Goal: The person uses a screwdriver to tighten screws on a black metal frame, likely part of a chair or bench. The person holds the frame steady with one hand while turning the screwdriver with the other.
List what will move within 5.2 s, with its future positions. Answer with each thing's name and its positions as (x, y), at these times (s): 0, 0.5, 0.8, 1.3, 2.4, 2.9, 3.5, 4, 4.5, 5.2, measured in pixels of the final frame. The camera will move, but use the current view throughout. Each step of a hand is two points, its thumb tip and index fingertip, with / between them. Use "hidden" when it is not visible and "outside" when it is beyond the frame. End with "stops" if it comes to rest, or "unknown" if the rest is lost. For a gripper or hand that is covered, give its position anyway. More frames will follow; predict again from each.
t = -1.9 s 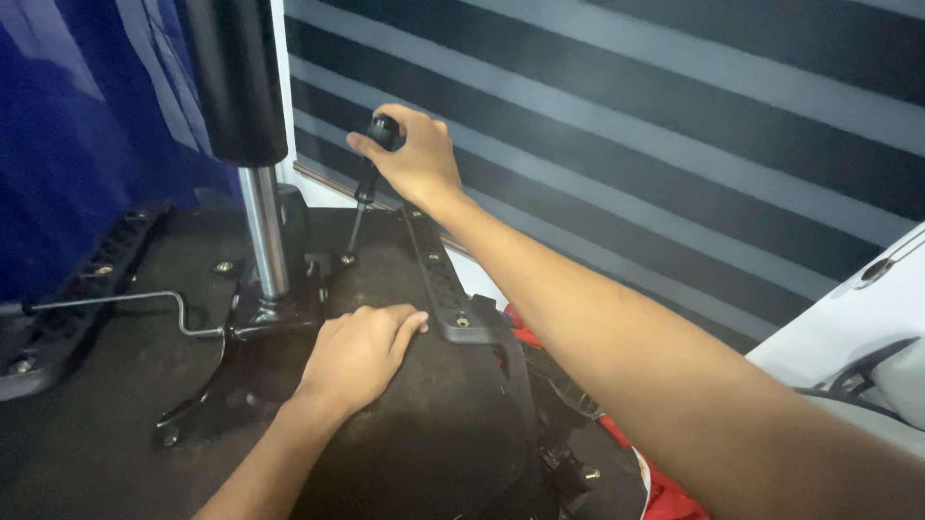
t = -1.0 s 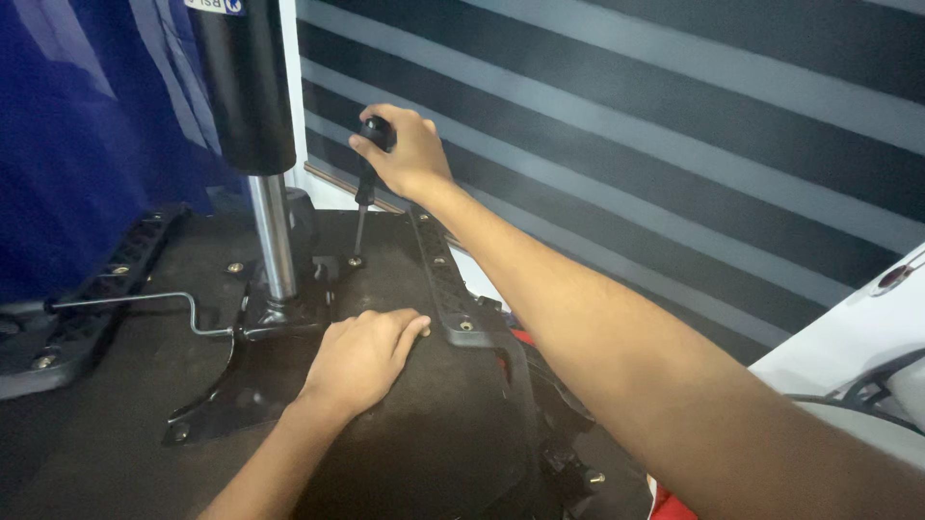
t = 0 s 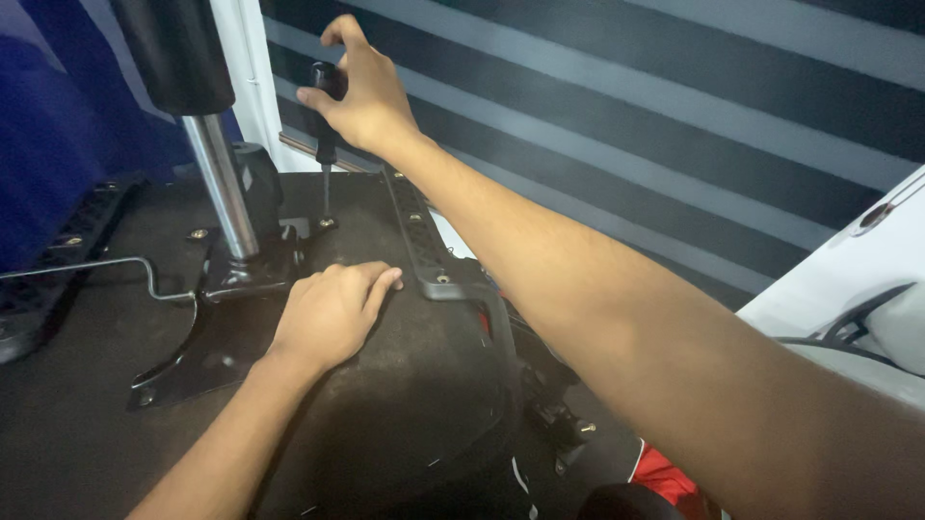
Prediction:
left hand: (393, 275)/(388, 287) (394, 276)/(387, 286) (393, 275)/(386, 291) (394, 275)/(387, 290) (393, 274)/(386, 289) (391, 278)/(383, 292) (391, 276)/(382, 291) (389, 277)/(380, 293) (387, 274)/(384, 285) (359, 248)/(356, 249)
right hand: (307, 96)/(328, 54) (297, 79)/(319, 62) (310, 81)/(315, 54) (287, 80)/(310, 63) (315, 89)/(317, 54) (295, 83)/(312, 64) (302, 83)/(311, 63) (318, 89)/(315, 64) (307, 88)/(317, 66) (305, 101)/(316, 68)

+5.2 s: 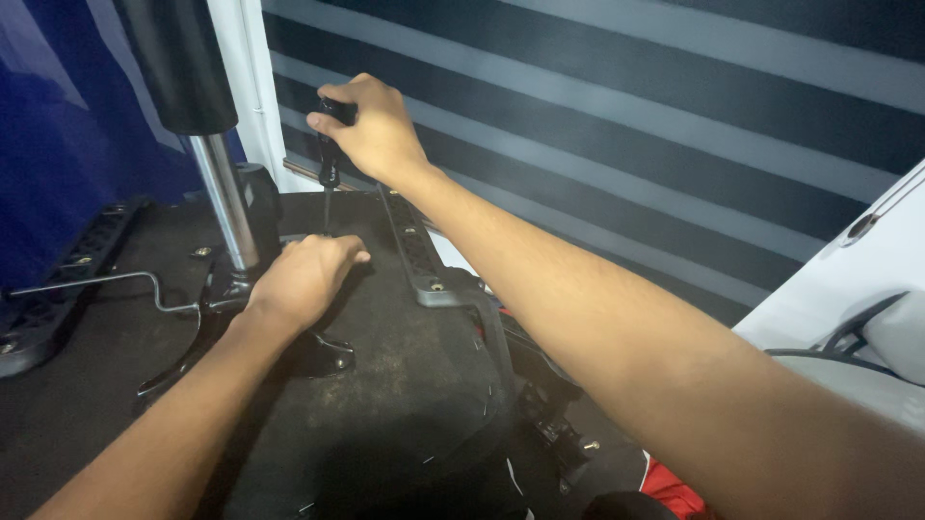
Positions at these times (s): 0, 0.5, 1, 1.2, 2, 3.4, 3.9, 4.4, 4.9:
left hand: (359, 255)/(356, 257) (356, 252)/(353, 253) (346, 251)/(345, 241) (345, 250)/(341, 245) (347, 250)/(339, 245) (193, 198)/(248, 265) (280, 229)/(298, 291) (322, 262)/(317, 293) (334, 321)/(316, 320)
right hand: (310, 120)/(322, 90) (317, 122)/(326, 95) (323, 115)/(324, 82) (313, 110)/(325, 85) (307, 114)/(326, 90) (299, 111)/(305, 78) stops

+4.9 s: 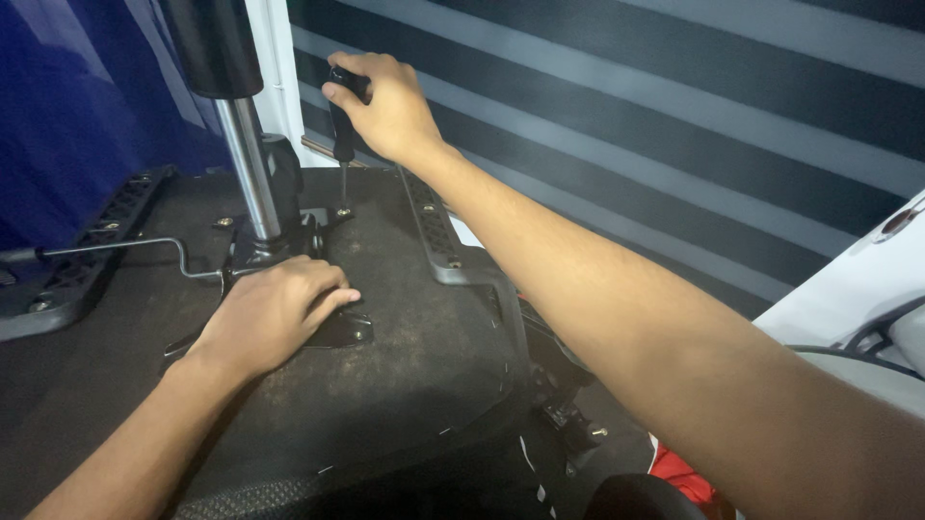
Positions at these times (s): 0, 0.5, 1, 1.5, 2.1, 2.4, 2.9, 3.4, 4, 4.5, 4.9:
left hand: (354, 298)/(336, 297) (345, 286)/(328, 289) (337, 274)/(324, 284) (299, 213)/(270, 189) (282, 189)/(241, 158) (309, 216)/(248, 139) (313, 226)/(251, 141) (309, 227)/(252, 140) (271, 196)/(229, 140) (281, 224)/(239, 175) (281, 224)/(243, 178)
right hand: (328, 90)/(334, 57) (327, 89)/(333, 57) (326, 91)/(332, 58) (320, 89)/(333, 61) (338, 82)/(341, 54) (331, 78)/(340, 57) (341, 83)/(345, 48) (336, 84)/(348, 56) (343, 77)/(343, 50) (331, 83)/(347, 61) (350, 86)/(353, 46)

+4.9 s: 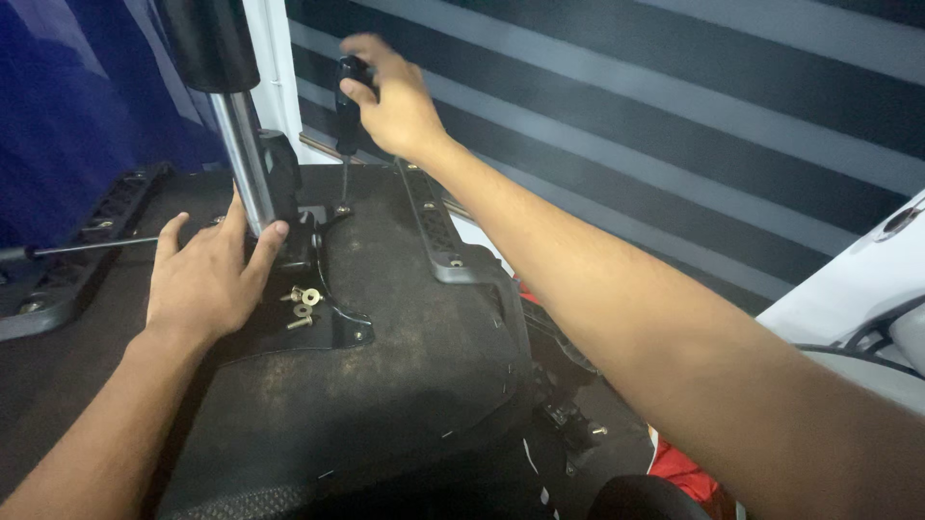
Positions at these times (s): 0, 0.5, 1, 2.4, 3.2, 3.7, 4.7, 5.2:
right hand: (345, 85)/(348, 43) (332, 78)/(350, 58) (346, 76)/(344, 43) (345, 85)/(367, 33) (356, 81)/(345, 49) (325, 71)/(338, 47) (324, 79)/(343, 59) (354, 83)/(347, 43)

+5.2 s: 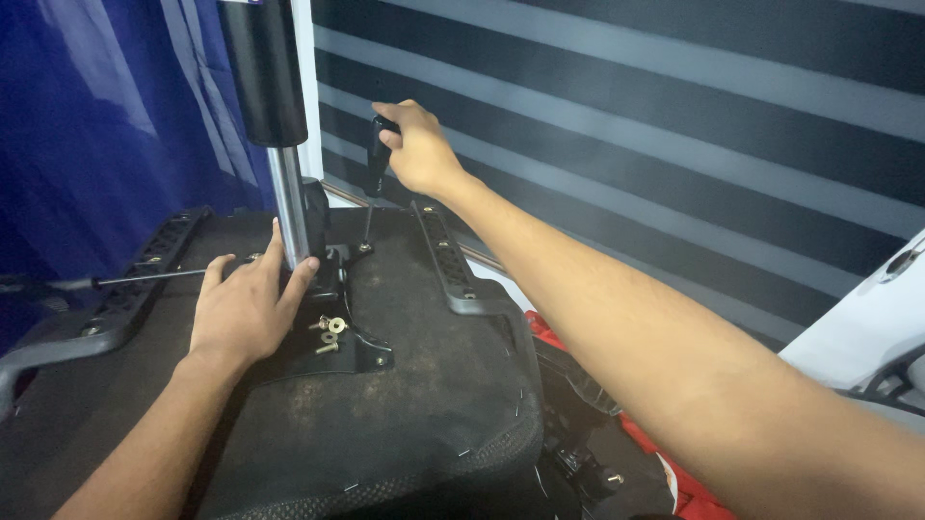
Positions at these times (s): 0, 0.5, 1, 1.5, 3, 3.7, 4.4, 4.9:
right hand: (382, 131)/(377, 98) (361, 126)/(374, 116) (384, 123)/(375, 99) (365, 129)/(375, 109) (368, 134)/(375, 113) (368, 130)/(388, 115) (367, 127)/(378, 107) (395, 133)/(390, 98)

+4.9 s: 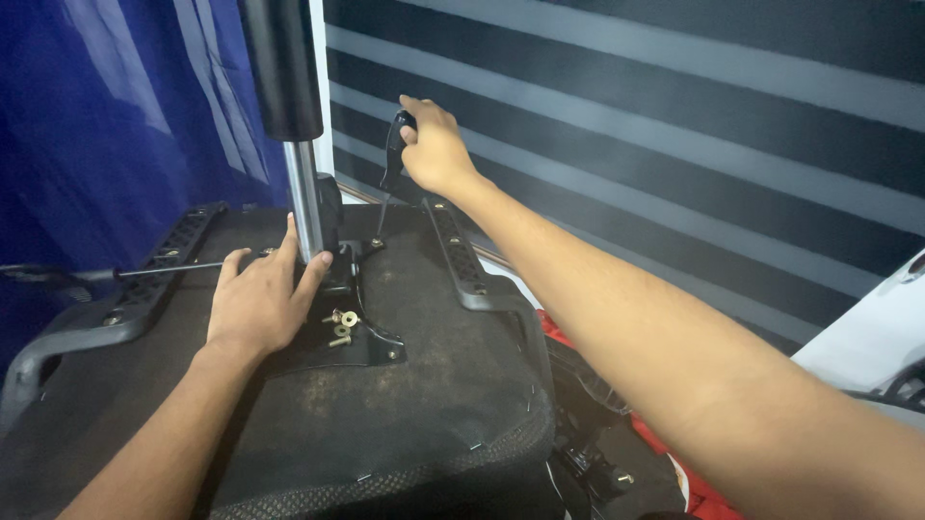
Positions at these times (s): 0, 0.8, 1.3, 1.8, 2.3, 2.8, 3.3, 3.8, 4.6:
right hand: (408, 129)/(403, 95) (386, 133)/(384, 103) (376, 129)/(386, 108) (385, 134)/(385, 100) (395, 133)/(399, 88) (375, 131)/(389, 102) (392, 134)/(399, 97) (371, 127)/(383, 101) (370, 128)/(387, 102)

